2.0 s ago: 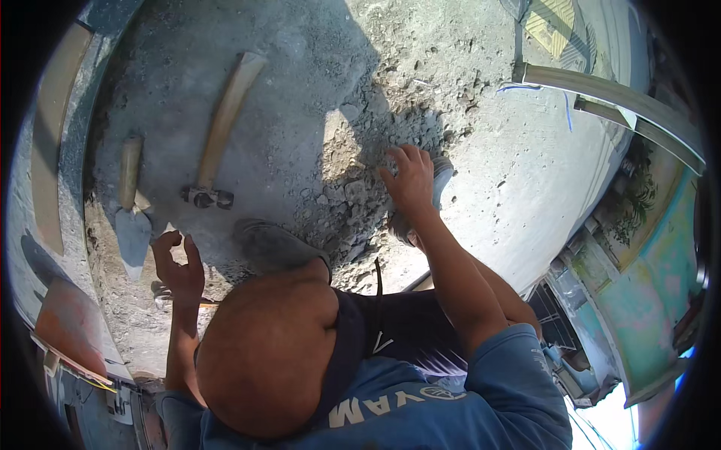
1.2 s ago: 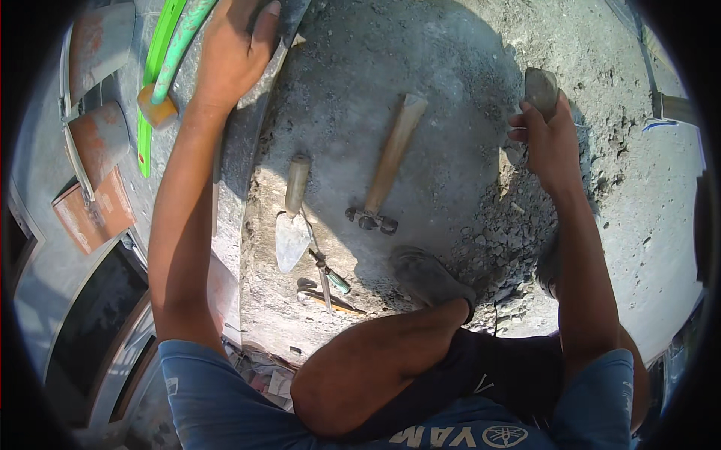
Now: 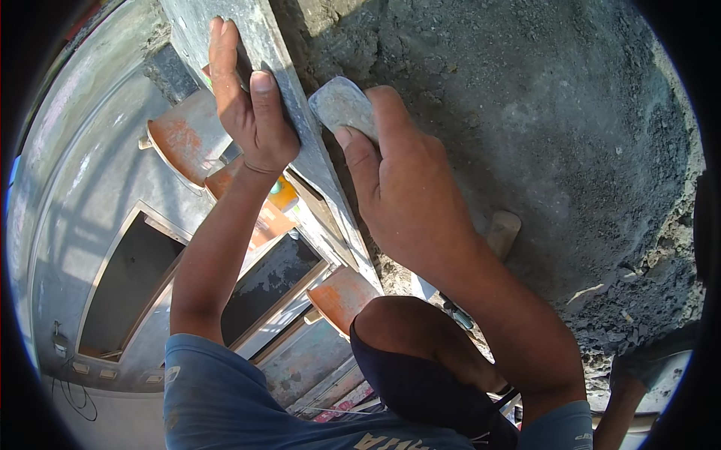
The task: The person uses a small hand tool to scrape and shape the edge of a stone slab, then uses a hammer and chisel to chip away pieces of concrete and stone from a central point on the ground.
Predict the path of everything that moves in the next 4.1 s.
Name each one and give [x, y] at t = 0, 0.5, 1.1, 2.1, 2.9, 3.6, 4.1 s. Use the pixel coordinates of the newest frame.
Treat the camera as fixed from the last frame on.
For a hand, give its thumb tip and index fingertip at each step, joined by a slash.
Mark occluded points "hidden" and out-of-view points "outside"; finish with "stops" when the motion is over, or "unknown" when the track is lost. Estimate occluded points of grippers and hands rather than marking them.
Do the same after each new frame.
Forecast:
small gray rubbing stone: [344, 108] [336, 102] [340, 110] [333, 131] [338, 124] [356, 185] [342, 70]
left hand: [258, 73]/[232, 26] [265, 70]/[233, 25] [261, 68]/[231, 23] [241, 74]/[227, 28] [249, 69]/[233, 23] [239, 73]/[219, 28] [259, 77]/[230, 27]
right hand: [346, 134]/[364, 126] [337, 133]/[357, 123] [338, 144]/[357, 132] [348, 174]/[359, 160] [344, 162]/[360, 152] [364, 209]/[381, 207] [340, 110]/[366, 108]

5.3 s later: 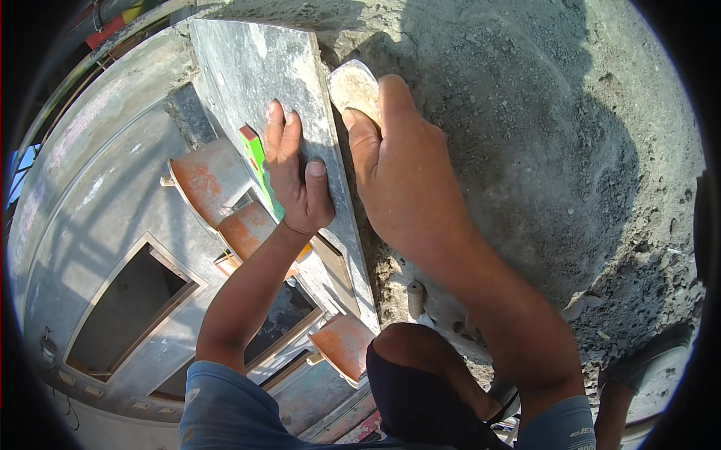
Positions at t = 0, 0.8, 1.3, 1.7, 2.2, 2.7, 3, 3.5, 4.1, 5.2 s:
small gray rubbing stone: [355, 93] [370, 163] [373, 212] [363, 202] [382, 219] [349, 157] [348, 139] [349, 148] [320, 2] [331, 16]
left hand: [312, 163]/[294, 115] [304, 170]/[280, 117] [316, 161]/[297, 113] [315, 156]/[299, 111] [307, 151]/[297, 107] [311, 151]/[298, 109] [313, 153]/[300, 111] [313, 149]/[299, 108] [324, 142]/[298, 105] [325, 137]/[298, 103]
right hand: [353, 118]/[376, 116] [384, 179]/[396, 167] [409, 237]/[385, 193] [365, 203]/[380, 157] [380, 254]/[388, 208] [341, 178]/[355, 129] [343, 161]/[357, 112] [355, 183]/[368, 128] [338, 27]/outside [349, 46]/outside

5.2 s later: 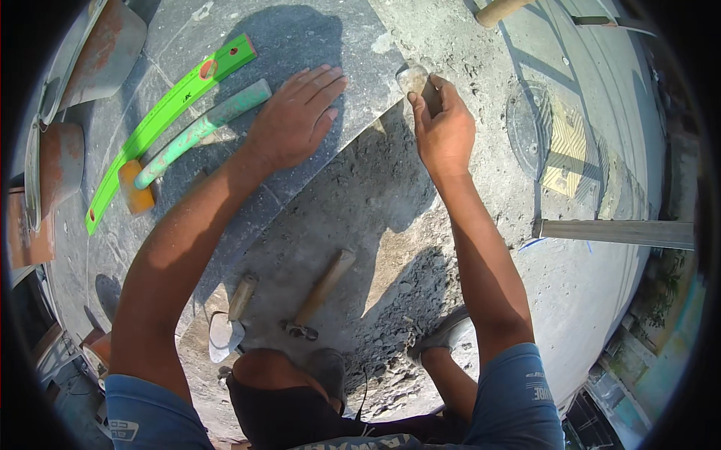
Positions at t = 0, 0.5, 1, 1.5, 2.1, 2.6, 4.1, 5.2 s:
small gray rubbing stone: [418, 84] [351, 152] [482, 240] [493, 252] [394, 147] [373, 116] hidden [308, 163]
left hand: [329, 109]/[344, 80] [313, 114]/[328, 82] [400, 182]/[409, 134] [421, 202]/[441, 164] [340, 106]/[353, 75] [324, 91]/[340, 67] [327, 78]/[336, 54] [330, 92]/[341, 58]
right hand: [411, 100]/[427, 85] [358, 168]/[363, 143] [476, 244]/[491, 238] [489, 255]/[501, 248] [392, 166]/[394, 146] [362, 127]/[374, 109] [305, 189]/[318, 184] [304, 200]/[315, 190]

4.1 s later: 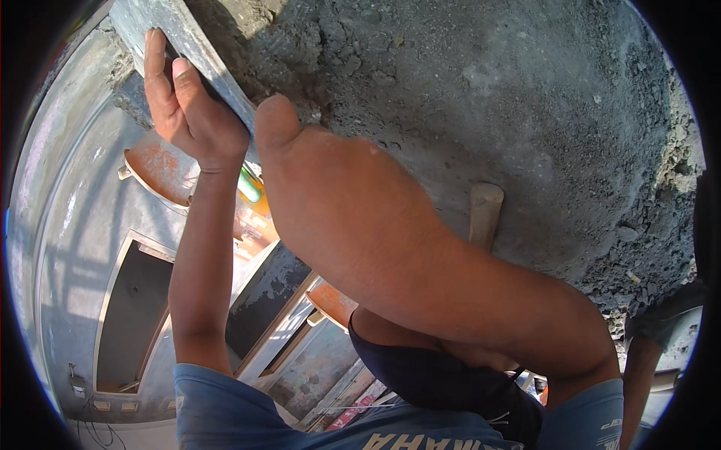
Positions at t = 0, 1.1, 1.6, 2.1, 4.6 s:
small gray rubbing stone: hidden [271, 133] [313, 103] [246, 122] hidden
left hand: [177, 62]/[163, 35] [176, 85]/[151, 51] [171, 84]/[150, 47] [170, 78]/[150, 44] [286, 29]/[267, 3]
right hand: [291, 169]/[302, 146] [304, 181]/[319, 148] [326, 137]/[347, 124] [277, 177]/[292, 159] [464, 268]/[452, 245]

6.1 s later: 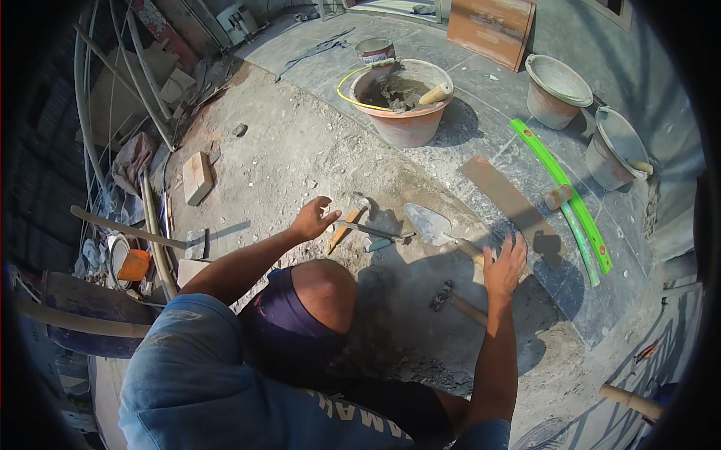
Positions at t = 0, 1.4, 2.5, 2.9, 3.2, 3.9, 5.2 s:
ball-peen hammer with wooden handle: [464, 307] [464, 307] [466, 315] [450, 335] [446, 303] [309, 70] [288, 50]
steel chisel: [371, 231] [371, 231] [353, 223] [314, 141] [333, 153] [338, 154] [347, 157]
left hand: [338, 215]/[328, 203] [358, 196]/[364, 179] [348, 230]/[355, 230] [321, 138]/[322, 138] [339, 152]/[340, 153] [336, 161]/[336, 162] [337, 166]/[343, 164]
right hand: [487, 250]/[509, 232] [418, 241]/[428, 222] [470, 330]/[473, 309] [439, 343]/[453, 337] [430, 308]/[439, 298] [293, 91]/[309, 82] [283, 43]/[293, 46]

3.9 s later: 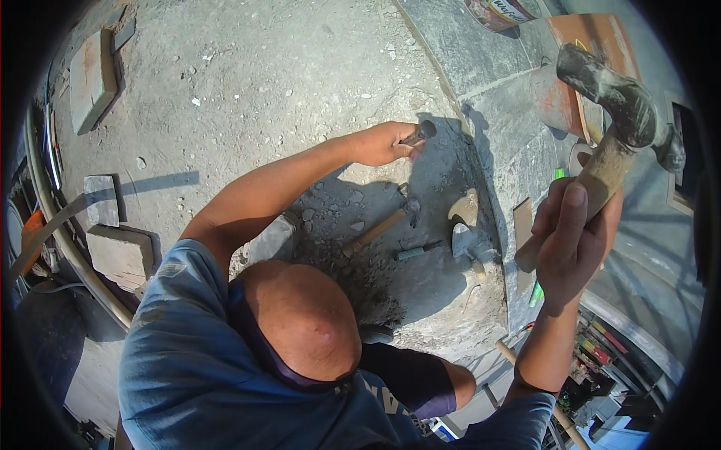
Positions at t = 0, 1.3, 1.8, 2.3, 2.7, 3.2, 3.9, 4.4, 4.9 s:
ball-peen hammer with wooden handle: [603, 169] [657, 251] [666, 242] [653, 228] [640, 215] [667, 209] [509, 164] [462, 169] [471, 183]
right hand: [569, 185]/[575, 157] [665, 153]/[653, 158] unknown

